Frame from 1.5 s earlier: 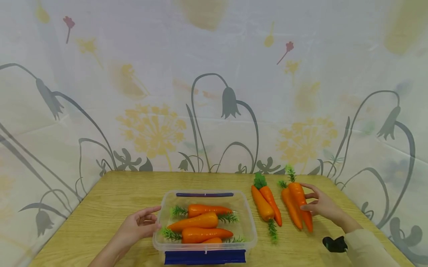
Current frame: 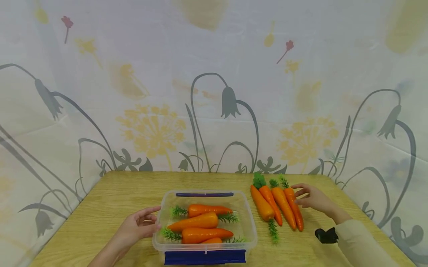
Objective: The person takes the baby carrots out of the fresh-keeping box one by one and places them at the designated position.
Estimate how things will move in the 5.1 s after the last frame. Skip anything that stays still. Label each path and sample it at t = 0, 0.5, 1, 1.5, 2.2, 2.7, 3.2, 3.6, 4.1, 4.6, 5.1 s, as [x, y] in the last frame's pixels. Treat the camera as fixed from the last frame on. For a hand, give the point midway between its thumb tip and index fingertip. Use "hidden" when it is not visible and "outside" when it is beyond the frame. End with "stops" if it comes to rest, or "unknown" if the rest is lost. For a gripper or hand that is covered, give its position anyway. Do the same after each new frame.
light orange toy carrot: [198, 222] [198, 222] [198, 222] [198, 222] [198, 222] [198, 222] [197, 223] [197, 225] [195, 222] [195, 219] [205, 205]
right hand: [292, 194] [279, 187] [264, 186] [248, 187] [224, 191] [209, 202] [206, 220] [206, 223] [203, 219] [204, 216] [213, 205]

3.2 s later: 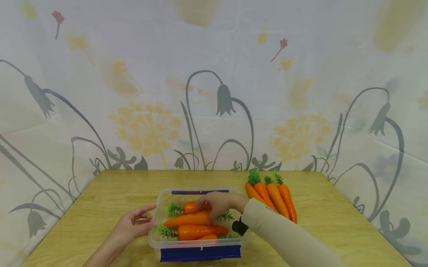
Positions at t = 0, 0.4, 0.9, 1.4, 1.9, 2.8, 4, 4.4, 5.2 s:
light orange toy carrot: [193, 220] [193, 221] [190, 219] [190, 216] [200, 201] [229, 190] [268, 192] [282, 193] [300, 202]
right hand: [202, 217] [202, 219] [198, 216] [200, 213] [209, 202] [235, 193] [272, 194] [285, 196] [301, 204]

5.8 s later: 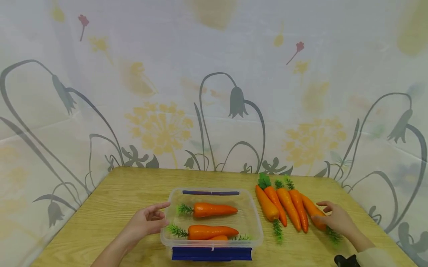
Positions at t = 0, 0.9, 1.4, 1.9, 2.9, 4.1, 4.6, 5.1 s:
orange toy carrot: [213, 210] [213, 210] [213, 210] [213, 210] [213, 210] [213, 209] [218, 201] [233, 199]
right hand: [314, 208] [287, 179] [269, 175] [251, 176] [217, 205] [214, 207] [219, 199] [234, 196]

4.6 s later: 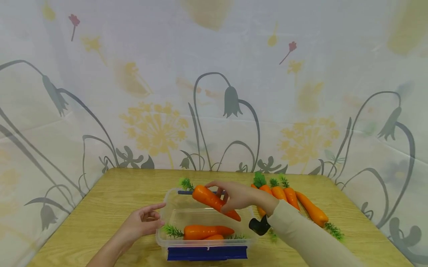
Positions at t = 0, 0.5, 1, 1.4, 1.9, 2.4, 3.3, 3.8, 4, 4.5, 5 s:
orange toy carrot: [213, 201] [228, 198] [243, 193] [261, 189] [282, 192] [297, 193] [320, 196] [320, 204] [315, 202] stops
right hand: [214, 198] [229, 195] [243, 188] [262, 185] [281, 188] [297, 192] [321, 197] [321, 203] [317, 204] [318, 202] [306, 190]

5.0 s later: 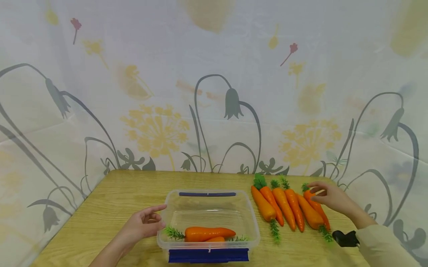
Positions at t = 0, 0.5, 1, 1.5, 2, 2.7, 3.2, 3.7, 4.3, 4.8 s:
orange toy carrot: [207, 234] [207, 234] [207, 234] [207, 234] [207, 234] [207, 234] [207, 236] [207, 230] [213, 218] [223, 212]
right hand: [308, 192] [288, 187] [272, 184] [254, 185] [234, 188] [210, 212] [206, 232] [206, 226] [210, 214] [219, 207]

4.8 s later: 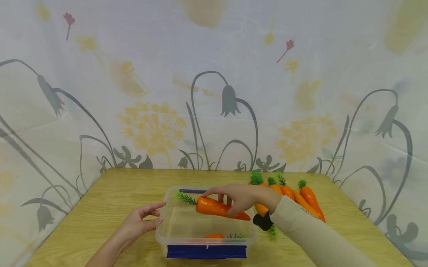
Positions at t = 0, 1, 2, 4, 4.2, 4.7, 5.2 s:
orange toy carrot: [219, 208] [257, 204] [295, 198] [328, 212] stops
right hand: [216, 204] [254, 198] [293, 191] [328, 202] [323, 193] [297, 184] [279, 183]

